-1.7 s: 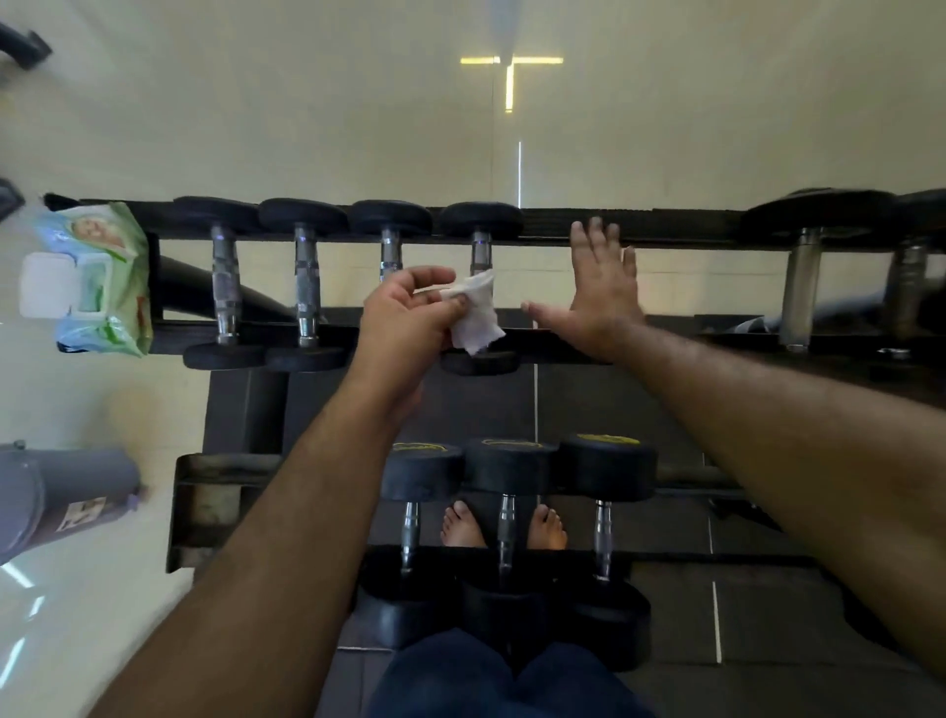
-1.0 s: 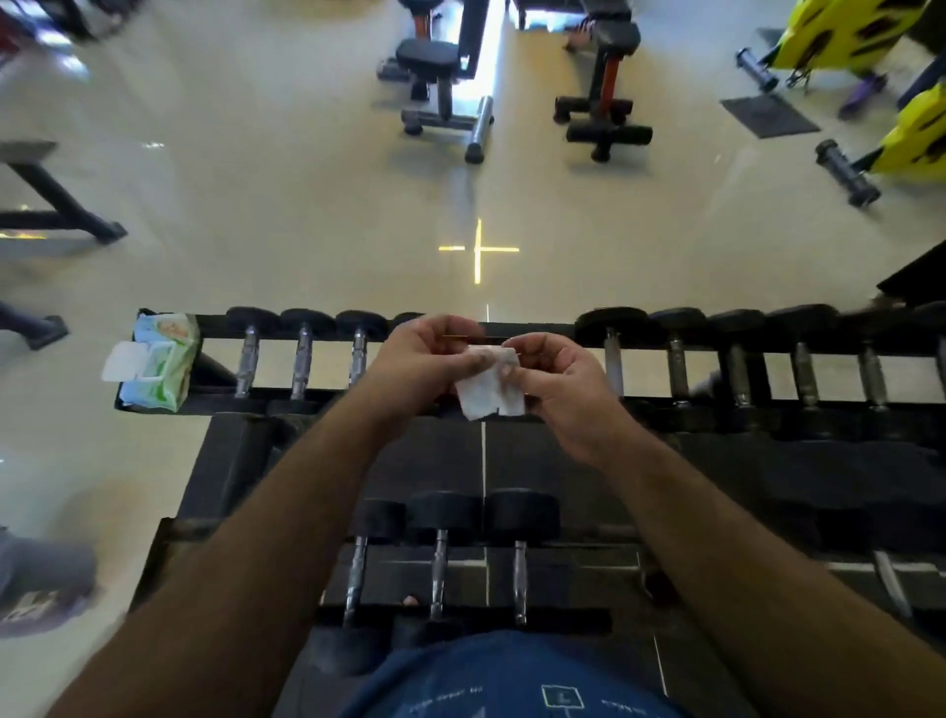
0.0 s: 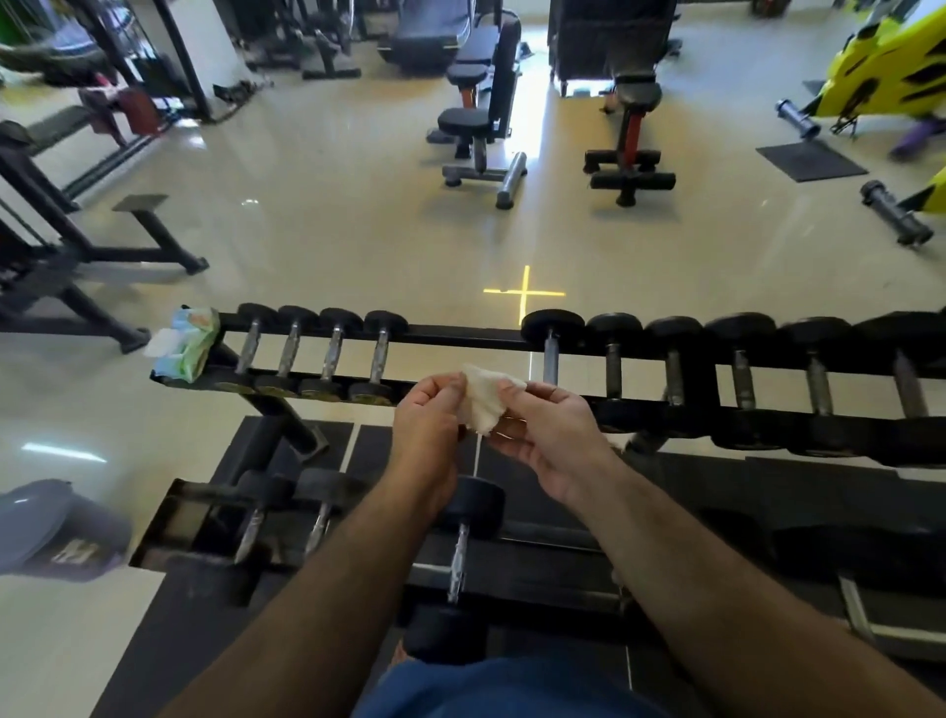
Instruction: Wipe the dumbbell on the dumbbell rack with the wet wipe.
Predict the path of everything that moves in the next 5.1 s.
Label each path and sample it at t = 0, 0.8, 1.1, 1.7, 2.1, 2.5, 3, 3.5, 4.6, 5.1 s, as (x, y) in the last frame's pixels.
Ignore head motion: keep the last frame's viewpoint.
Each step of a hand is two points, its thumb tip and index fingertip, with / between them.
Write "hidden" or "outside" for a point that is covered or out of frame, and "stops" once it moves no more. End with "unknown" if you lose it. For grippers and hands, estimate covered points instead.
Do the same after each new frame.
white wet wipe: (483, 398) (481, 388) (511, 379) (548, 360) (560, 332) (563, 349) (563, 351) (569, 346) (564, 378) (550, 340)
left hand: (459, 380)/(471, 381) (470, 367)/(473, 377) (507, 376)/(506, 370) (538, 358)/(540, 351) (551, 346)/(557, 330) (554, 359)/(562, 351) (553, 348)/(564, 348) (558, 345)/(571, 345) (561, 376)/(568, 378) (541, 339)/(551, 337)
right hand: (500, 386)/(505, 384) (531, 375)/(519, 393) (608, 382)/(623, 378) (572, 375)/(613, 342) (567, 382)/(609, 345) (564, 381)/(606, 347) (561, 389)/(605, 349) stops

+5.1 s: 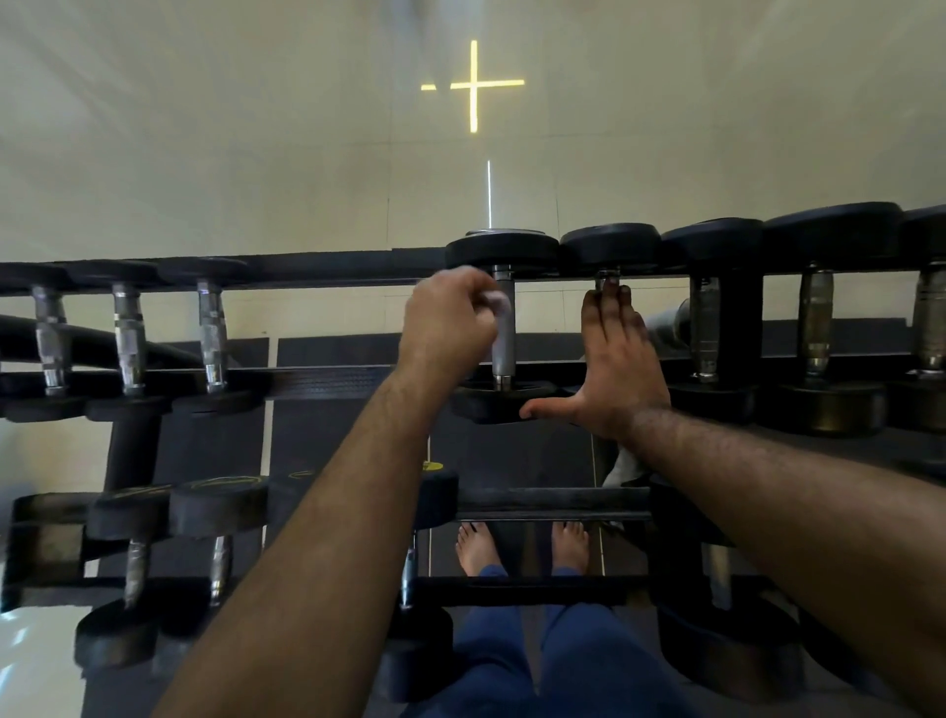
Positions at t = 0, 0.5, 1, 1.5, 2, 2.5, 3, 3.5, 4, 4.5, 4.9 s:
white wet wipe: (497, 303) (489, 281) (486, 282) (402, 349) (380, 339) (428, 332) (501, 291) (506, 317) (511, 342) (515, 367) (561, 384)
left hand: (480, 303)/(500, 294) (466, 286)/(483, 273) (475, 295)/(489, 278) (391, 347)/(399, 327) (367, 337)/(370, 323) (417, 328)/(419, 313) (489, 303)/(502, 282) (525, 324)/(541, 323) (523, 370)/(535, 365) (498, 372)/(522, 368) (542, 392)/(559, 385)
right hand: (517, 404)/(592, 290) (517, 403)/(590, 287) (518, 403)/(592, 287) (457, 458)/(475, 377) (464, 418)/(470, 396) (475, 434)/(475, 385) (518, 401)/(593, 287) stops

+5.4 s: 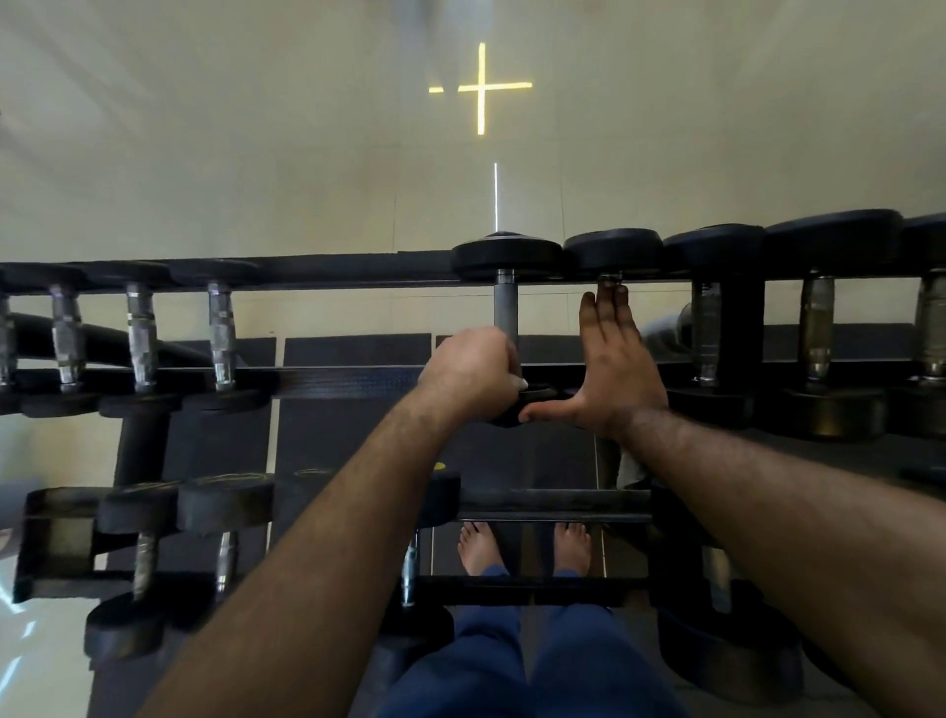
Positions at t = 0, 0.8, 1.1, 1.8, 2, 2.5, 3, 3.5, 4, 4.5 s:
white wet wipe: (522, 383) (490, 347) (498, 328) (383, 328) (385, 330) (435, 334) (532, 309) (529, 390) (509, 372) (500, 364)
left hand: (512, 375)/(512, 385) (486, 339)/(504, 341) (480, 344)/(506, 333) (365, 339)/(379, 311) (370, 341)/(384, 313) (418, 334)/(427, 302) (532, 344)/(541, 327) (519, 384)/(531, 385) (500, 369)/(522, 361) (474, 372)/(501, 355)
right hand: (518, 407)/(589, 296) (518, 405)/(593, 295) (513, 405)/(590, 295) (468, 398)/(467, 388) (470, 419)/(475, 400) (499, 403)/(526, 338) (528, 379)/(607, 281) (523, 385)/(605, 282) stops

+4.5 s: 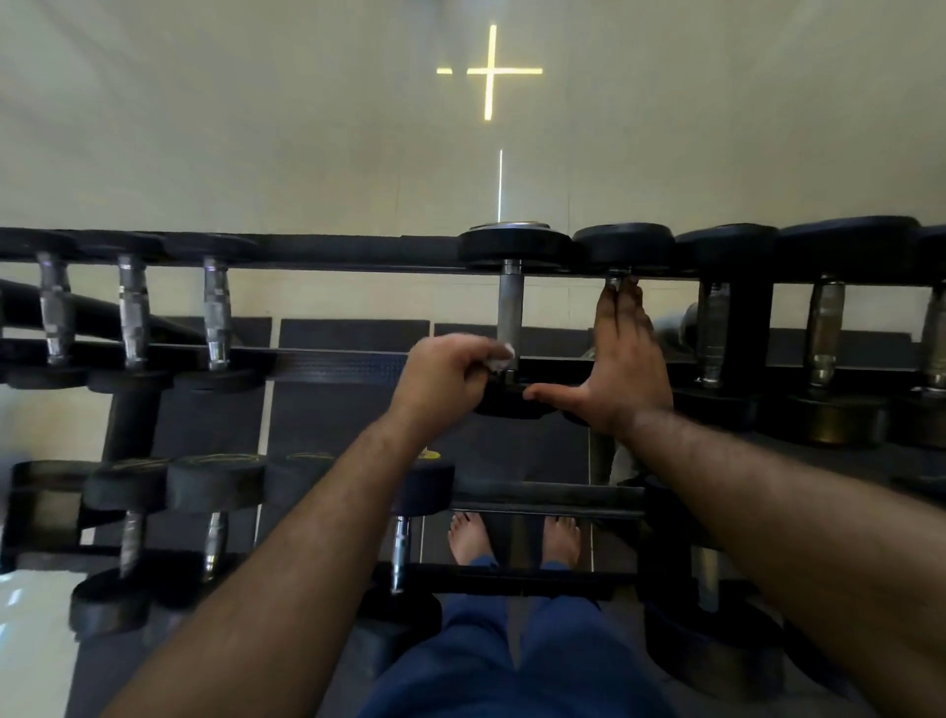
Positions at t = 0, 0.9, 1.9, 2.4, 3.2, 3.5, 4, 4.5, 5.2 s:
white wet wipe: (503, 357) (531, 367) (450, 341) (397, 307) (515, 282) (525, 370) (479, 346) (506, 278) (474, 367)
left hand: (475, 364)/(503, 347) (524, 355)/(542, 353) (439, 336)/(459, 334) (381, 310)/(401, 290) (498, 297)/(503, 281) (515, 362)/(524, 363) (472, 337)/(482, 336) (489, 286)/(499, 281) (462, 361)/(478, 362)
right hand: (523, 387)/(613, 279) (521, 385)/(612, 281) (508, 411)/(564, 299) (455, 393)/(462, 373) (522, 409)/(600, 293) (525, 411)/(597, 296) (523, 409)/(595, 300) stops

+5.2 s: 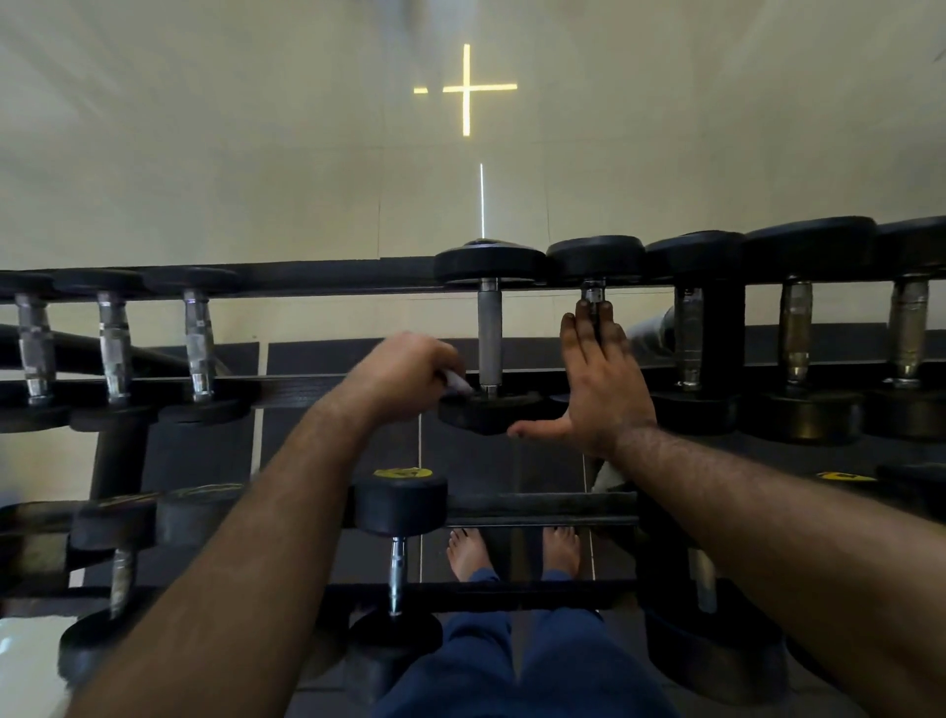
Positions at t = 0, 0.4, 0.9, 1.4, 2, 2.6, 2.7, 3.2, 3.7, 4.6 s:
white wet wipe: (457, 383) (500, 362) (513, 352) (579, 362) (612, 343) (602, 386) (614, 331) (597, 305) (655, 362) (601, 332)
left hand: (445, 378)/(461, 378) (489, 358)/(507, 352) (507, 336)/(518, 323) (585, 338)/(567, 347) (599, 353)/(620, 334) (590, 381)/(591, 386) (606, 329)/(602, 331) (579, 308)/(593, 303) (633, 371)/(647, 365) (578, 373)/(600, 363)
right hand: (509, 424)/(570, 316) (511, 422)/(569, 319) (528, 431)/(577, 313) (626, 407)/(709, 293) (624, 426)/(699, 298) (621, 425)/(690, 298) stops

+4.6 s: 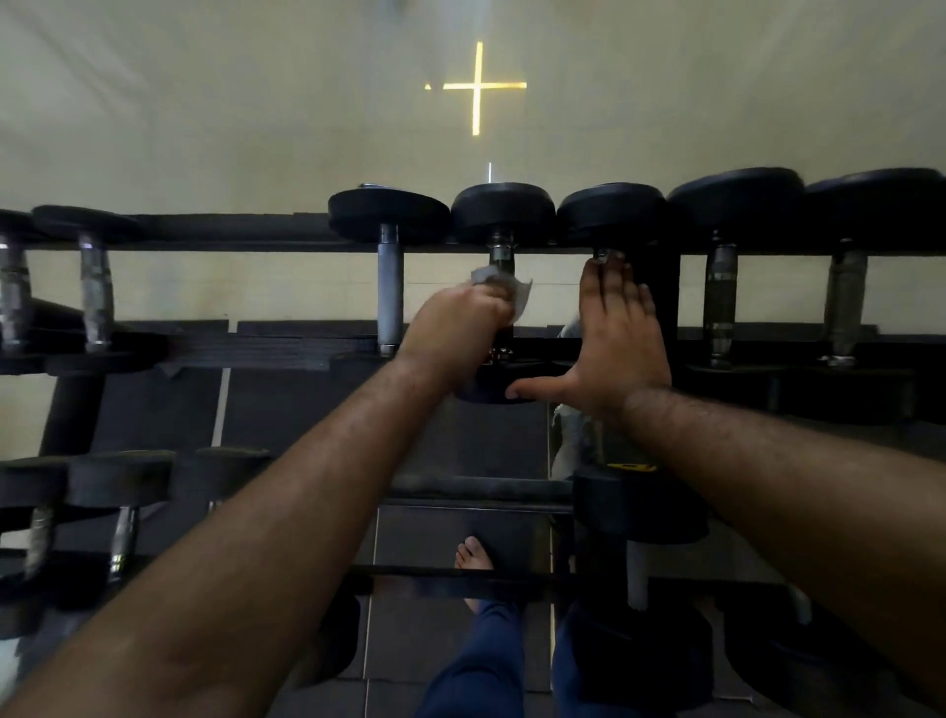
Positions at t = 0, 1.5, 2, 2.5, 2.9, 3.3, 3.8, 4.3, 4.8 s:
white wet wipe: (504, 292) (450, 324) (500, 252) (530, 275) (525, 274) (526, 304) (565, 296) (770, 493) (670, 711)
left hand: (480, 336)/(504, 326) (436, 325)/(452, 327) (487, 263)/(477, 263) (497, 298)/(512, 276) (478, 300)/(503, 294) (520, 313)/(526, 306) (541, 271)/(558, 293) (737, 504)/(665, 353) (749, 583)/(710, 514)
right hand: (504, 382)/(594, 260) (482, 269)/(475, 287) (538, 343)/(582, 276) (533, 349)/(580, 279) (534, 349)/(580, 279) (526, 353)/(583, 272) (582, 255)/(581, 269) outside/(942, 261) (926, 615)/(808, 612)

